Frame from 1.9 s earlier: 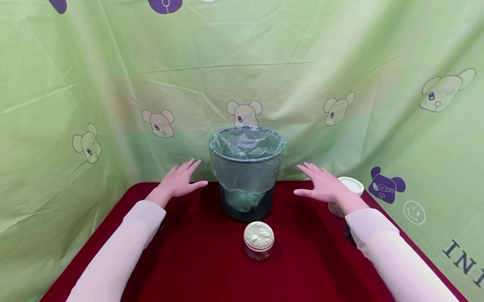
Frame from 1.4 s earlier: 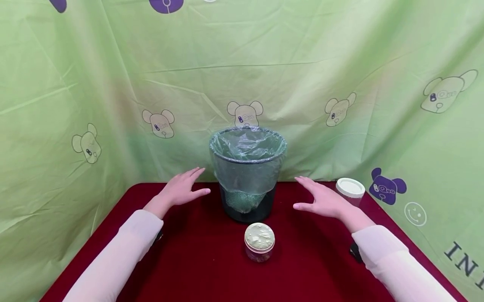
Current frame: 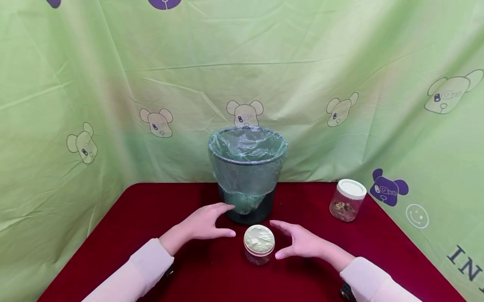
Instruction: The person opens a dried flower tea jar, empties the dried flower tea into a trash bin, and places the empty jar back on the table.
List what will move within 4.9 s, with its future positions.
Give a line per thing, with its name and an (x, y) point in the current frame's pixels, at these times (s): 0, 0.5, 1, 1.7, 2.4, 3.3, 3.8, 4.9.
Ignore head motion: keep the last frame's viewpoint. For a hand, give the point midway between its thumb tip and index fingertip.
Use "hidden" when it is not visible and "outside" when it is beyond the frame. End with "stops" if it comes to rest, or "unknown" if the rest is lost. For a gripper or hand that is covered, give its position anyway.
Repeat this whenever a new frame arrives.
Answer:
left hand: (239, 222) (253, 234) (260, 239) (262, 242) stops
right hand: (278, 239) (273, 243) (267, 247) stops

